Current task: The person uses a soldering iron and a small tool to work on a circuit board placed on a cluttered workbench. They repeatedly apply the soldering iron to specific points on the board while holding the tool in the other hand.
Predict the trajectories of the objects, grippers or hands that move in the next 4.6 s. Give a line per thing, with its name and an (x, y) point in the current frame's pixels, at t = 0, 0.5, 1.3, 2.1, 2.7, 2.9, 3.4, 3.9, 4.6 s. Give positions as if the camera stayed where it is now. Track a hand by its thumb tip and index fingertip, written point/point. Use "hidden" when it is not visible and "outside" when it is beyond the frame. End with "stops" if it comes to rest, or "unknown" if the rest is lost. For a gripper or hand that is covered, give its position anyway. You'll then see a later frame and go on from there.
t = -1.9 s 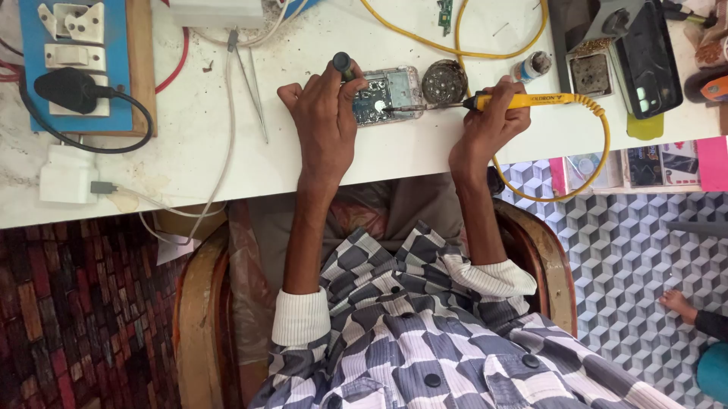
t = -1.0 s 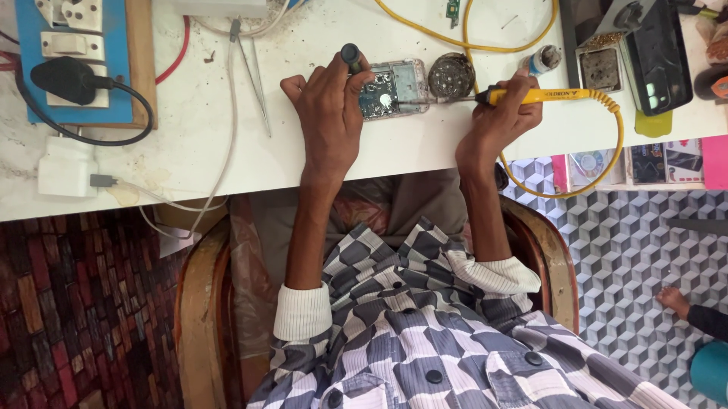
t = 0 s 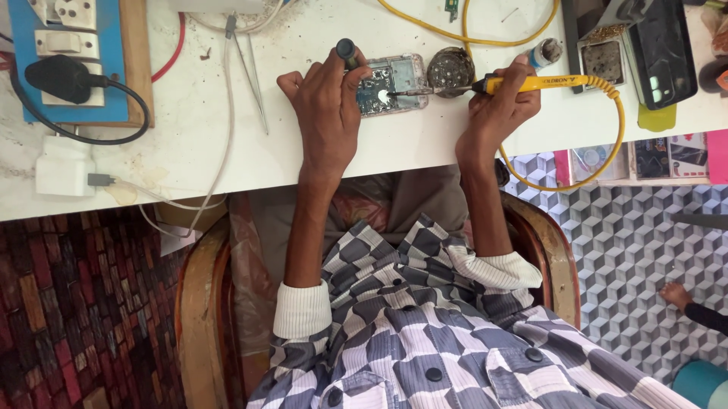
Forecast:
right hand: (526, 58)/(502, 85) (531, 60)/(512, 79) (525, 65)/(505, 86) (525, 66)/(504, 91) (525, 67)/(503, 89) (527, 67)/(505, 86) (520, 64)/(500, 86) (513, 65)/(500, 80) (511, 64)/(504, 78)

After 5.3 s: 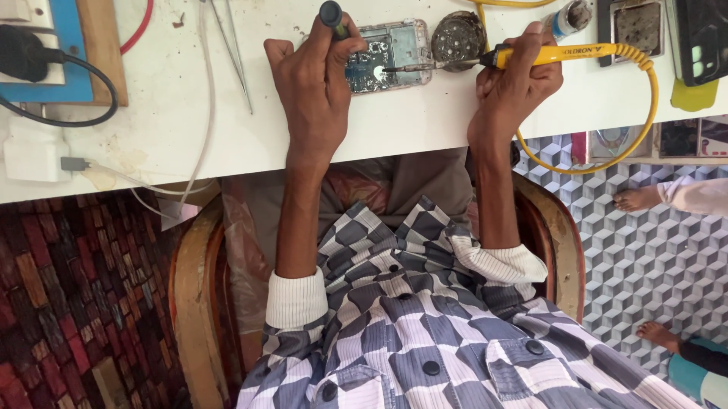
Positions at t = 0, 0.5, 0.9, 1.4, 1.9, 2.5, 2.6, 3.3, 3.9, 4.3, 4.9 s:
yellow soldering iron: (520, 57) (514, 54) (519, 57) (528, 62) (528, 62) (527, 66) (531, 63) (543, 51) (533, 48) (535, 43) (539, 40)
black and green screwdriver: (338, 25) (341, 26) (338, 26) (332, 24) (342, 23) (346, 2) (348, 2) outside outside outside outside
left hand: (341, 36)/(355, 20) (347, 35)/(356, 22) (342, 33)/(355, 24) (356, 35)/(363, 29) (355, 31)/(365, 26) (356, 20)/(357, 19) (359, 20)/(358, 9) (339, 10)/(355, 8) (343, 10)/(351, 12) (338, 8)/(357, 9) (341, 2)/outside
right hand: (539, 34)/(514, 56) (532, 32)/(518, 44) (537, 30)/(520, 50) (550, 34)/(522, 60) (546, 36)/(522, 60) (549, 38)/(522, 57) (551, 36)/(523, 59) (568, 19)/(533, 48) (558, 16)/(524, 46) (558, 6)/(525, 38) (562, 3)/(528, 39)

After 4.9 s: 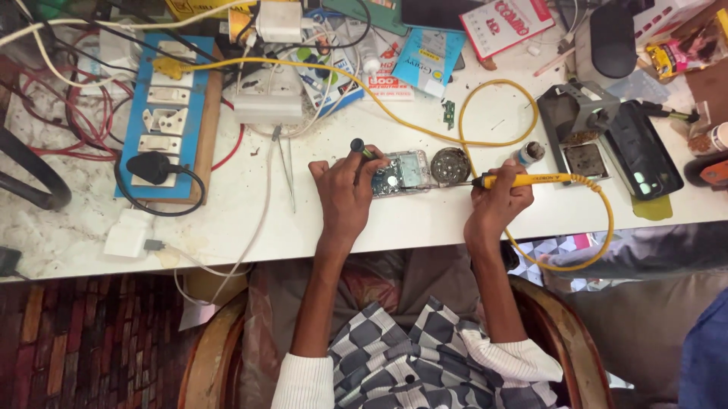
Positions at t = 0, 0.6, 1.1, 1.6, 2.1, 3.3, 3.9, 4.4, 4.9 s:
right hand: (512, 160)/(497, 181) (510, 156)/(492, 174) (497, 152)/(485, 173) (500, 152)/(484, 172) (496, 151)/(482, 171) (507, 160)/(492, 176) stops

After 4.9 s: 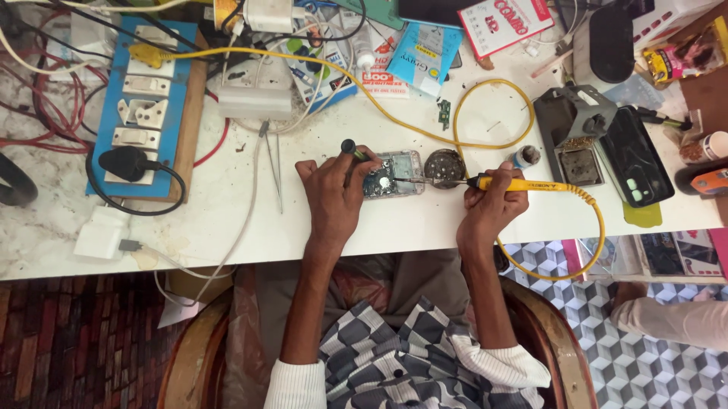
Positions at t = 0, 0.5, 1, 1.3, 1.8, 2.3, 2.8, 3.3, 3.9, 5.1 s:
yellow soldering iron: (498, 184) (490, 182) (493, 181) (492, 181) (527, 205) (526, 205) (498, 190) stops
black and green screwdriver: (358, 153) (361, 152) (362, 152) (363, 152) (358, 148) (353, 139) (341, 137) (342, 144) (351, 155) (343, 159)
left hand: (367, 161)/(373, 157) (372, 159)/(376, 159) (372, 160)/(379, 157) (374, 160)/(378, 158) (373, 156)/(378, 158) (369, 149)/(371, 135) (353, 143)/(351, 123) (351, 138)/(348, 124) (363, 151)/(359, 136) (353, 155)/(349, 145)
right hand: (509, 164)/(491, 183) (495, 159)/(483, 180) (503, 161)/(486, 178) (500, 162)/(486, 177) (519, 196)/(513, 190) (537, 194)/(520, 196) (503, 175)/(486, 184) (499, 177)/(486, 185) stops

